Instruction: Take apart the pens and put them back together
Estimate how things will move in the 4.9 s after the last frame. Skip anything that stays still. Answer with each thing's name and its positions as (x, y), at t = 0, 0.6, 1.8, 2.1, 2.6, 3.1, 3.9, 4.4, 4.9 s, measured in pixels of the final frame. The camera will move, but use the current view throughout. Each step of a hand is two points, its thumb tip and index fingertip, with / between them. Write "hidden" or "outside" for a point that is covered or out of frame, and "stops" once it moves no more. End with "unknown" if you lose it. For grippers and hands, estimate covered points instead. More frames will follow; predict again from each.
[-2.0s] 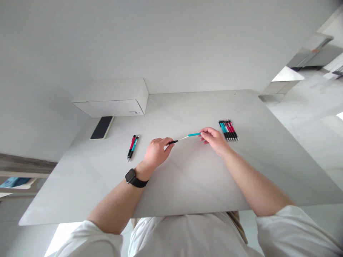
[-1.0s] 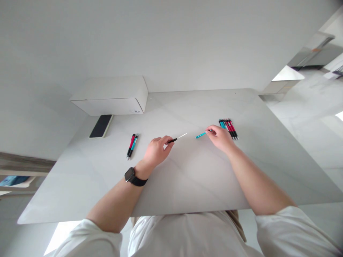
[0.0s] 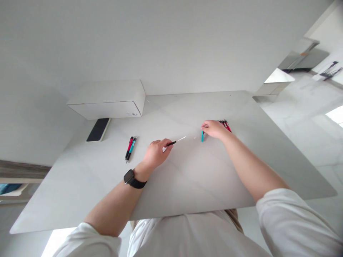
white ink refill: (181, 139) (179, 139) (179, 138) (179, 138) (178, 136) (180, 141) (182, 137) (196, 124) (188, 136)
right hand: (202, 129)/(202, 129) (199, 129)/(199, 129) (197, 136)/(198, 136) (197, 135)/(196, 136) (196, 135)/(194, 132) (180, 144)/(180, 143) (184, 138)/(184, 137) (198, 122)/(198, 125) (187, 132)/(190, 133)

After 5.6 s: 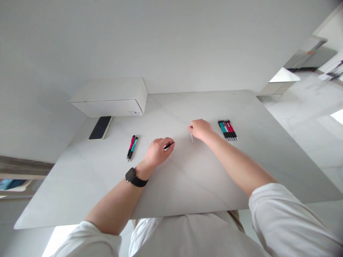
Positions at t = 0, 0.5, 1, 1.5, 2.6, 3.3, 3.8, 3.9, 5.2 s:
black pen grip section: (168, 145) (170, 147) (170, 145) (168, 143) (177, 151) (182, 147) stops
small metal spring: hidden (177, 143) (180, 138) (183, 137) stops
silver pen tip cone: (165, 148) (166, 149) (166, 148) (163, 146) (172, 153) (177, 147) stops
left hand: (173, 145)/(174, 144) (175, 146)/(176, 145) (175, 145)/(176, 142) (173, 144)/(171, 142) (181, 155)/(182, 149) (177, 149)/(179, 148) (177, 149)/(178, 150) stops
right hand: (187, 129)/(190, 131) (178, 144)/(180, 147) (184, 137)/(184, 139) (186, 136)/(184, 136) (181, 153)/(183, 155) (186, 146)/(187, 151) stops

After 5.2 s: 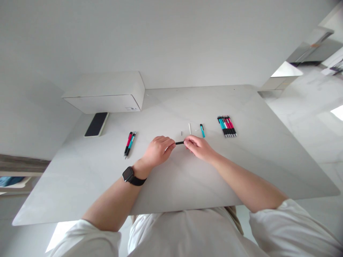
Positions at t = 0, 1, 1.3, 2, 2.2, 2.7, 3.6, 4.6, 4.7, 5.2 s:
black pen grip section: (180, 143) (186, 136) (184, 133) (176, 134) stops
silver pen tip cone: (175, 143) (171, 139) hidden hidden hidden hidden (169, 134) stops
left hand: (175, 146)/(175, 147) (170, 140)/(172, 141) (164, 137)/(162, 141) (164, 137)/(163, 141) (165, 137)/(163, 141) (164, 135)/(162, 141) (176, 149)/(176, 152) (163, 137)/(163, 133) (161, 135)/(161, 130) (168, 135)/(169, 132)
right hand: (185, 143)/(185, 146) (190, 137)/(189, 135) (188, 131)/(185, 132) (178, 127)/(174, 130) (184, 133)/(178, 134) (194, 158)/(187, 160) (193, 159)/(187, 159) (189, 155)/(187, 155) (190, 155)/(187, 155) (190, 151)/(187, 149)

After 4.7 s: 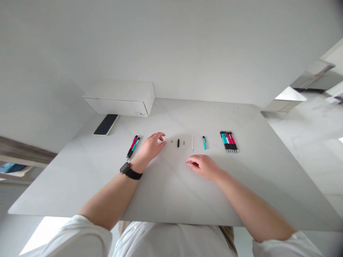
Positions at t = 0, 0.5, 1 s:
left hand: (164, 142)/(165, 138) (170, 142)/(172, 140) (168, 140)/(169, 139)
right hand: (189, 165)/(186, 165) (190, 161)/(187, 159) (183, 141)/(178, 141)

